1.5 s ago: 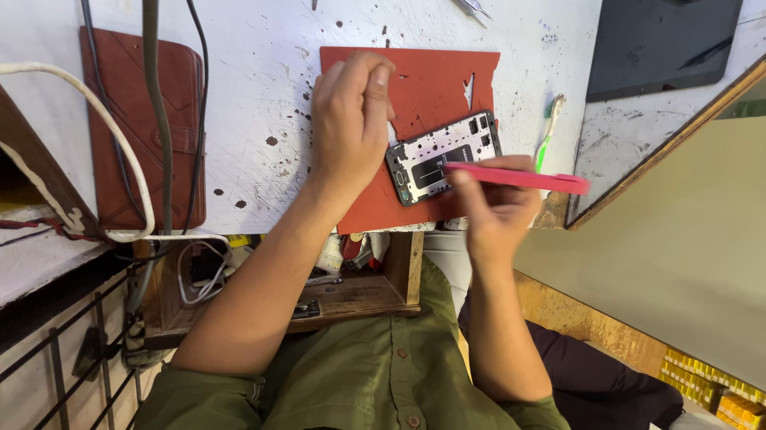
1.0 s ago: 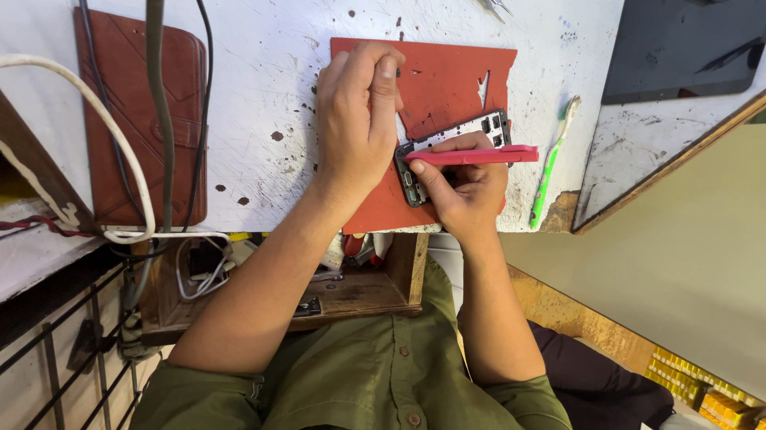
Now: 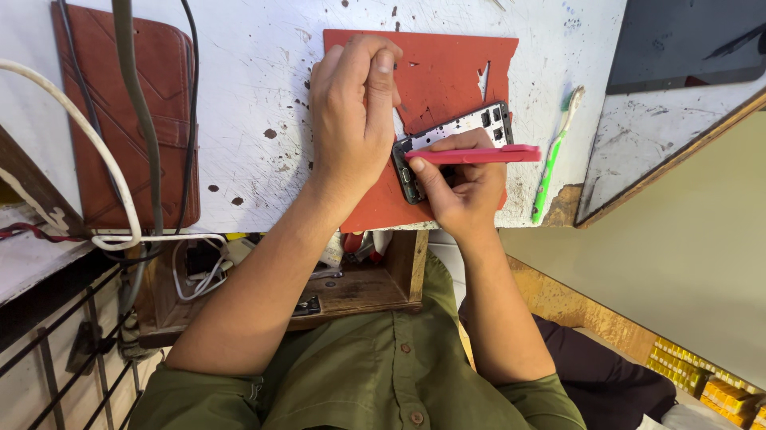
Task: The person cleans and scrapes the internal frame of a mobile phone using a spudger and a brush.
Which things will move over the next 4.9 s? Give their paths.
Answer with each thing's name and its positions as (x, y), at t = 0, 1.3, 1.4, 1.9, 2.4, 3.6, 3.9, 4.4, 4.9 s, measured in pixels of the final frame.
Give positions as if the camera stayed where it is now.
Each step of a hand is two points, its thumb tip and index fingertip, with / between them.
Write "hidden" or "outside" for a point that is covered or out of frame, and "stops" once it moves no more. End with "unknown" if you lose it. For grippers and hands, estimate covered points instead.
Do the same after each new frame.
pink spudger tool: (473, 155) (471, 144) (468, 146) (489, 140) (538, 135) hidden hidden outside (487, 62)
left hand: (386, 54)/(400, 59) (382, 47)/(393, 55) (387, 42)/(394, 57) (426, 72)/(411, 69) (407, 122)/(401, 111) (402, 72)/(398, 67) (412, 69)/(402, 65) (409, 35)/(390, 34) (409, 8)/(359, 25)
right hand: (415, 162)/(439, 150) (429, 154)/(440, 146) (427, 160)/(436, 152) (443, 158)/(455, 150) (492, 139)/(506, 136) unknown

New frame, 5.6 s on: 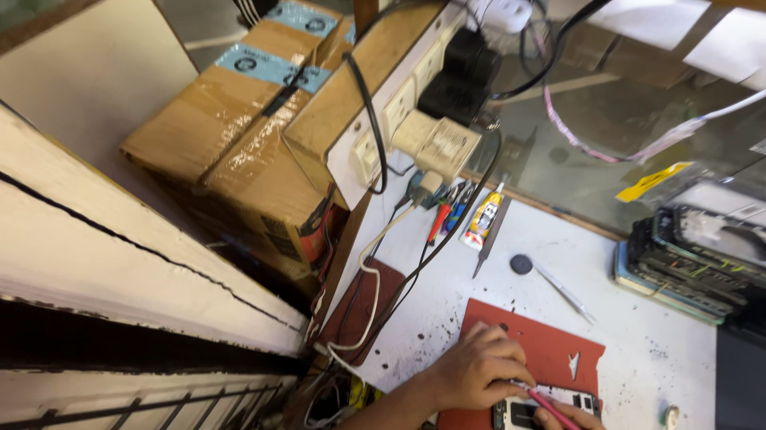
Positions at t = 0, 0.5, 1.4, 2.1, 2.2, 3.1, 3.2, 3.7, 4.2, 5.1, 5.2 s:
pink spudger tool: (551, 408) (589, 428) outside outside outside outside outside outside outside outside outside
left hand: (523, 399)/(526, 387) (520, 382)/(513, 382) (520, 366)/(505, 369) (502, 342)/(489, 356) (501, 340)/(499, 341) (479, 338)/(503, 325) (484, 340)/(498, 318) (514, 364)/(488, 377) (506, 362)/(488, 377) outside/(541, 405) outside/(542, 402)
right hand: (538, 405)/(544, 401) (575, 421)/(572, 410) (571, 421)/(574, 416) (572, 421)/(577, 419) (570, 421)/(577, 419) (575, 421)/(578, 420) (574, 423)/(580, 423) (570, 415)/(585, 420) (561, 417)/(571, 420) outside outside

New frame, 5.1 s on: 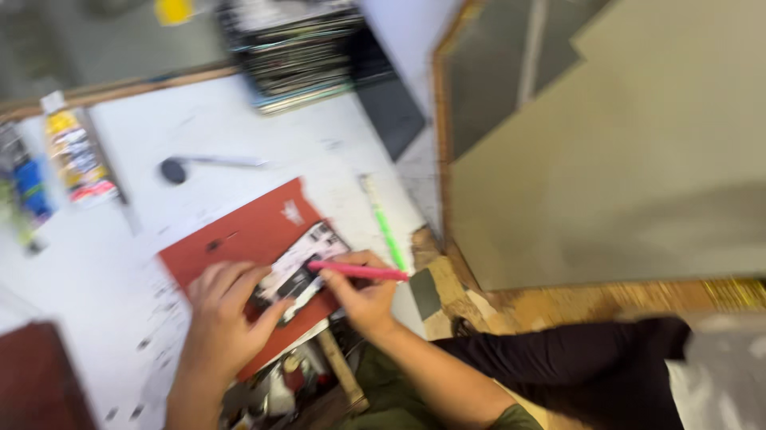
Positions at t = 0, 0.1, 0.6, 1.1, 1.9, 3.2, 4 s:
pink spudger tool: (359, 271) (364, 278) (374, 273) (313, 281) (320, 278) (358, 266) (371, 264)
left hand: (289, 302)/(267, 270) (295, 317)/(268, 265) (284, 304)/(255, 258) (222, 275)/(228, 264) stops
right hand: (329, 269)/(339, 263) (335, 279)/(344, 272) (340, 277)/(348, 267) (278, 298)/(289, 288) (286, 295)/(297, 283) (323, 268)/(338, 259) (341, 263)/(352, 258)

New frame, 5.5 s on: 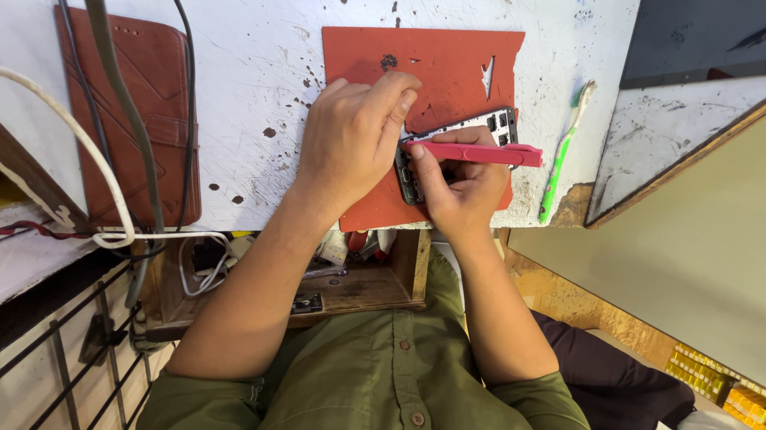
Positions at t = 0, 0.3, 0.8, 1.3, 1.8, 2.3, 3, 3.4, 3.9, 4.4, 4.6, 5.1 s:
pink spudger tool: (474, 153) (486, 160) (483, 152) (487, 152) (481, 153) (485, 150) (486, 155) (482, 157) (484, 158) (487, 155) stops
right hand: (418, 148)/(437, 144) (434, 145)/(454, 144) (426, 144)/(449, 138) (428, 141)/(449, 138) (429, 143)/(451, 140) (428, 140)/(451, 136) (431, 142)/(452, 139) (428, 143)/(448, 141) (431, 143)/(451, 141) (433, 142)/(453, 140) stops

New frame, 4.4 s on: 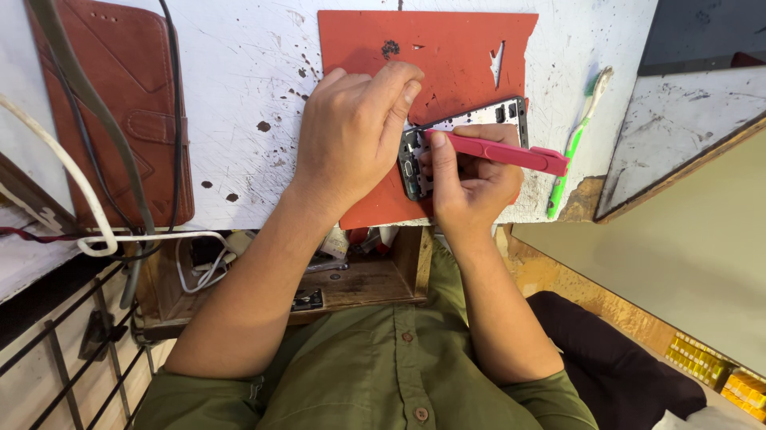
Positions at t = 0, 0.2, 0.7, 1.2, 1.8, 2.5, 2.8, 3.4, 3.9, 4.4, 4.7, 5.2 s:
pink spudger tool: (497, 150) (496, 150) (502, 148) (484, 146) (485, 148) (499, 145) (486, 141) (501, 132) (551, 124) (549, 115) (412, 175) (414, 182)
left hand: (415, 82)/(413, 84) (415, 83)/(413, 84) (417, 82)/(413, 85) (416, 81)/(413, 86) (417, 83)/(413, 83) (410, 79)/(411, 71) (409, 79)/(412, 70) (402, 78)/(410, 63) (404, 80)/(406, 49) (405, 77)/(407, 45) (407, 81)/(409, 53) (408, 80)/(410, 55)
right hand: (439, 135)/(461, 134) (438, 134)/(460, 133) (443, 133)/(465, 132) (428, 135)/(451, 131) (429, 136)/(451, 134) (447, 137)/(473, 140) (429, 136)/(458, 140) (470, 112)/(489, 124) (491, 98)/(519, 116) (479, 106)/(497, 111) (400, 154)/(413, 153) (403, 153)/(421, 160)

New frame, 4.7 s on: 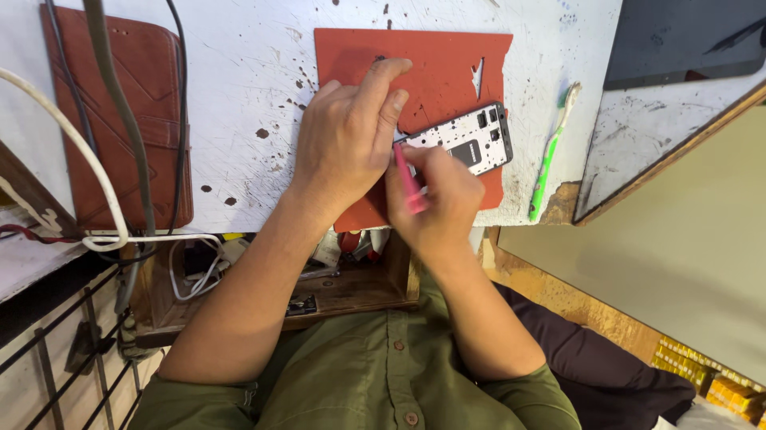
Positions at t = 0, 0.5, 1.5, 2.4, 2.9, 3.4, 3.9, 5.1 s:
pink spudger tool: (407, 179) (409, 186) (421, 178) (503, 126) (527, 109) (557, 91) (555, 85) (653, 122)
mobile phone frame: (451, 150) (446, 152) (451, 149) (451, 149) (448, 148) (448, 144) (446, 145) (477, 141)
left hand: (400, 93)/(401, 69) (401, 92)/(403, 70) (402, 91)/(404, 71) (402, 89)/(403, 79) (400, 86)/(403, 78) (402, 85)/(406, 78) (401, 86)/(406, 79) (423, 80)/(427, 69)
right hand: (395, 160)/(407, 159) (398, 159)/(415, 166) (411, 153)/(425, 159) (468, 104)/(475, 120) (477, 100)/(498, 113) (504, 82)/(524, 96) (497, 82)/(517, 87) (590, 150)/(607, 146)

